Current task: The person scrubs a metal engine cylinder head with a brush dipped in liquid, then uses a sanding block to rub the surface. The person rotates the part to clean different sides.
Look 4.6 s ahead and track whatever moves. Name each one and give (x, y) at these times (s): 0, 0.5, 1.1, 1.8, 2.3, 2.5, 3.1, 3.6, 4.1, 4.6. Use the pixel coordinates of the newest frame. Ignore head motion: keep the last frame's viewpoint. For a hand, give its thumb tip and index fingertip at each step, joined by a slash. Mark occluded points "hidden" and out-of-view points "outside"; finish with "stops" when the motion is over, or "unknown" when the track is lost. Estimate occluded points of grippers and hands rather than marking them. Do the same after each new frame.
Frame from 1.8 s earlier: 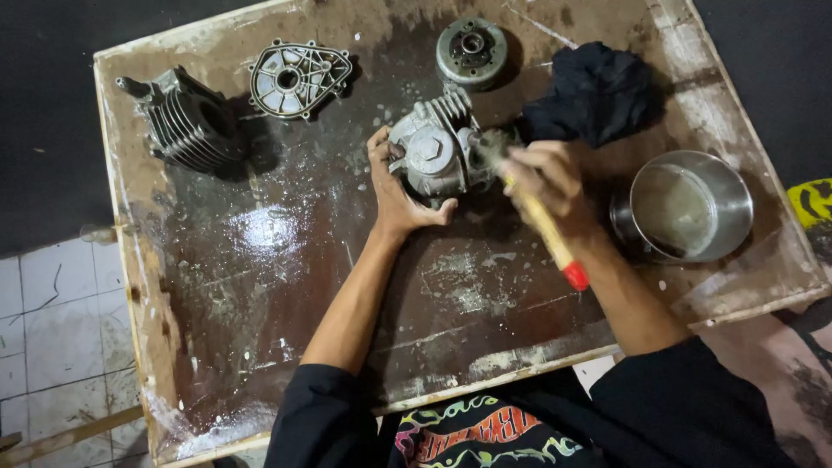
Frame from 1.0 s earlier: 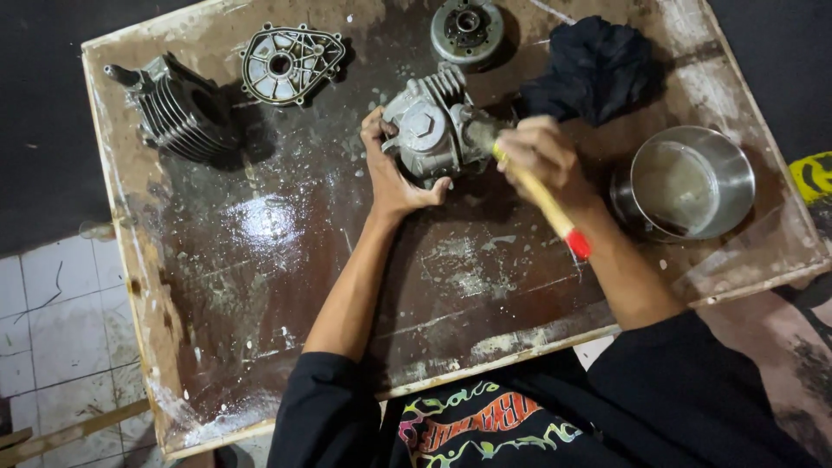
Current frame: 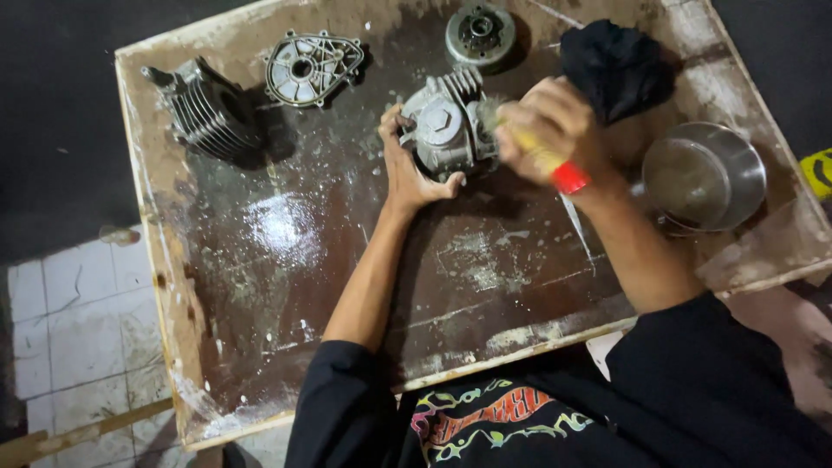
gray metal engine cylinder head: (446, 125) (445, 126) (445, 121) (450, 121) (452, 128) (451, 126) (461, 134) (459, 132) stops
yellow brush with red tip: (530, 144) (480, 154) (487, 152) (511, 179) (559, 138) (536, 170) (586, 170) (519, 180) stops
right hand: (495, 132)/(503, 117) (470, 130)/(478, 129) (477, 123)/(479, 103) (471, 180)/(486, 159) (530, 116)/(524, 104) (499, 149)/(492, 145) (552, 142)/(536, 133) (494, 153)/(490, 140) stops

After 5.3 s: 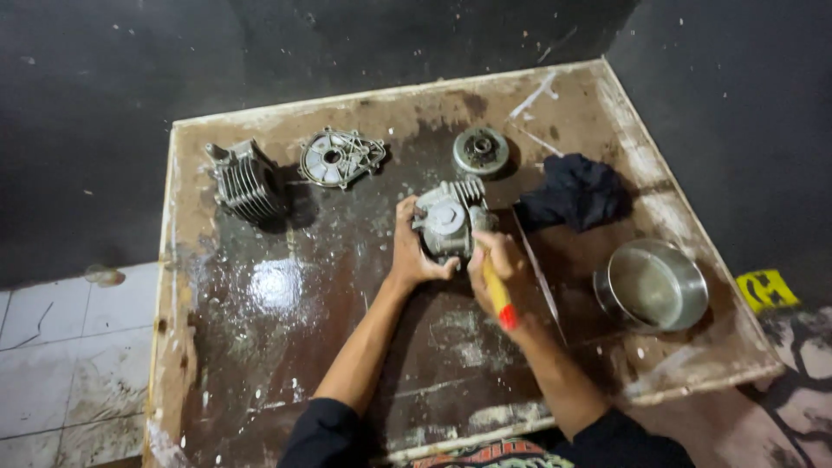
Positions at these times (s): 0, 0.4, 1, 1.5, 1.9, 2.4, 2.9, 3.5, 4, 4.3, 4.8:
yellow brush with red tip: (491, 278) (525, 250) (511, 257) (515, 255) (511, 263) (512, 264) (530, 256) (521, 268) (500, 291) (533, 259) (554, 259)
right hand: (478, 245)/(476, 232) (507, 225)/(506, 215) (491, 233)/(487, 222) (491, 236)/(490, 224) (489, 237)/(486, 222) (490, 236)/(493, 218) (505, 225)/(502, 211) (498, 239)/(496, 224) (476, 264)/(475, 246) (508, 236)/(504, 228) (539, 227)/(527, 217)

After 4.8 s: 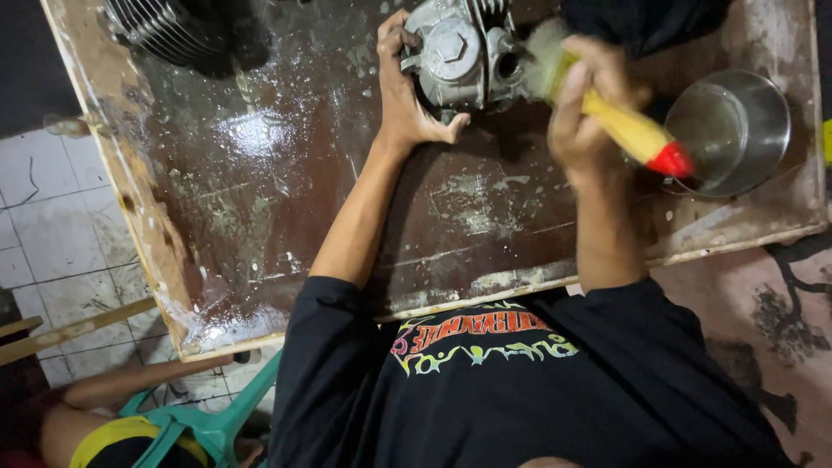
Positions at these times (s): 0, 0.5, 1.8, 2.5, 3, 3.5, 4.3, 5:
yellow brush with red tip: (607, 113) (583, 121) (540, 133) (594, 132) (621, 93) (600, 104) outside outside
left hand: (470, 116)/(406, 31) (469, 117)/(407, 32) (460, 111)/(407, 25) (461, 110)/(405, 3) (466, 110)/(409, 2) (462, 110)/(409, 7) (461, 110)/(421, 30) (423, 68)/(414, 8)
right hand: (596, 60)/(577, 39) (581, 53)/(566, 41) (507, 103)/(505, 84) (548, 80)/(553, 56) (576, 45)/(584, 23) (542, 82)/(544, 64) outside outside

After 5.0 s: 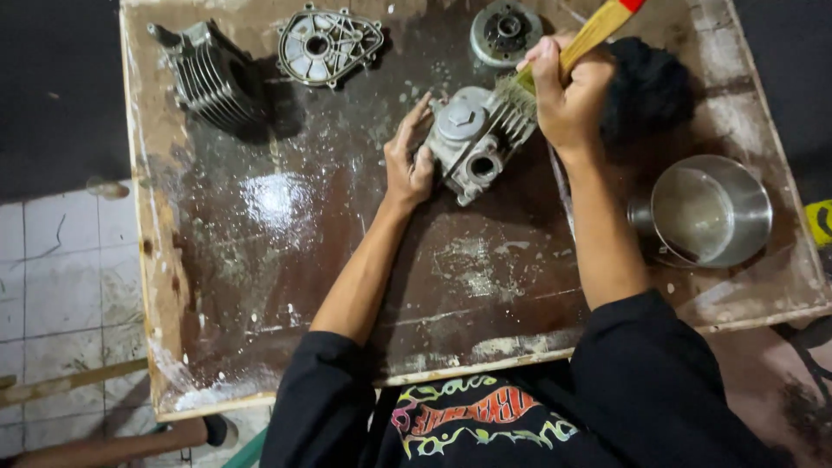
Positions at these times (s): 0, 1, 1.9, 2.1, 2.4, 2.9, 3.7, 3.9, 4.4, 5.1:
gray metal engine cylinder head: (477, 137) (450, 136) (454, 135) (461, 134) (453, 140) (465, 135) stops
yellow brush with red tip: (572, 52) (519, 74) (491, 65) (530, 73) (456, 71) (773, 163) (721, 197) (725, 187) (725, 191) (789, 188)
left hand: (427, 144)/(424, 99) (430, 195)/(407, 97) (457, 173)/(424, 102) (458, 171)/(424, 101) (457, 169)/(420, 102) (460, 173)/(429, 107) (452, 177)/(425, 111) stops
right hand: (543, 40)/(531, 58) (491, 79)/(500, 94) (475, 65)/(477, 84) (514, 71)/(511, 87) (439, 76)/(450, 94) (743, 178)/(743, 204) (715, 198)/(726, 217) (701, 189)/(713, 207) (716, 191)/(712, 193) (762, 180)/(765, 203)

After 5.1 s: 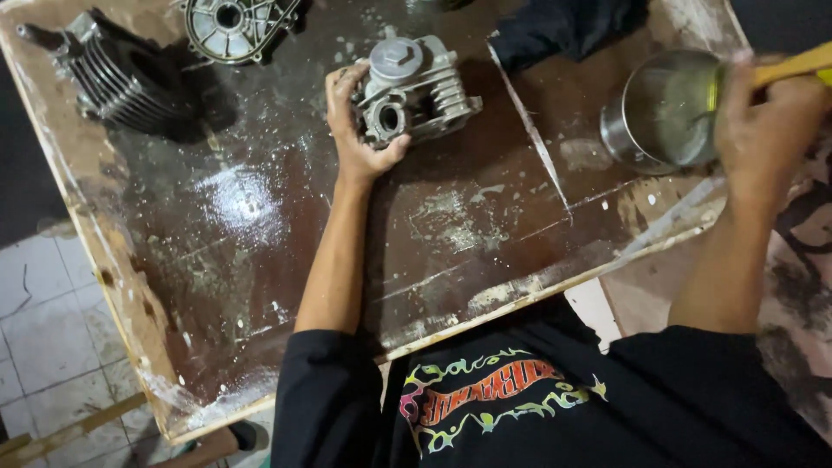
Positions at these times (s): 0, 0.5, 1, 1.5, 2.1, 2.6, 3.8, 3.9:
yellow brush with red tip: (761, 75) (471, 27) (498, 24) (454, 81) (500, 42) (498, 21) (479, 26) (503, 19)
right hand: (733, 72)/(737, 96) (451, 21)/(463, 35) (452, 56)/(450, 46) (423, 97)/(432, 84) (456, 63)/(473, 57) (467, 32)/(479, 40) (446, 37)/(464, 44) (469, 26)/(478, 27)

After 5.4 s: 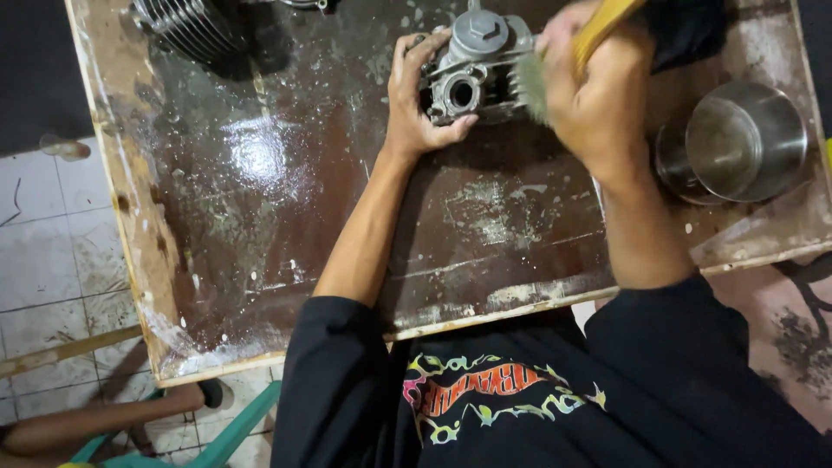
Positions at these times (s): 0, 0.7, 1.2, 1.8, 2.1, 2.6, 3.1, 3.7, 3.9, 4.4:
yellow brush with red tip: (582, 45) (560, 80) (537, 158) (487, 179) (492, 207) (558, 71) (572, 59) (586, 128) (541, 182) (559, 14)
left hand: (475, 120)/(442, 40) (474, 117)/(425, 37) (452, 116)/(420, 39) (449, 129)/(430, 48) (447, 117)/(427, 45) (463, 113)/(427, 42) (460, 113)/(425, 45) (462, 111)/(420, 30) (463, 110)/(418, 25) (465, 105)/(419, 27)
right hand: (546, 30)/(541, 48) (522, 69)/(527, 81) (502, 132)/(510, 123) (454, 147)/(465, 136) (459, 188)/(468, 172) (526, 70)/(521, 88) (548, 47)/(537, 53) (553, 94)/(549, 81) (515, 154)/(510, 139) outside/(552, 22)

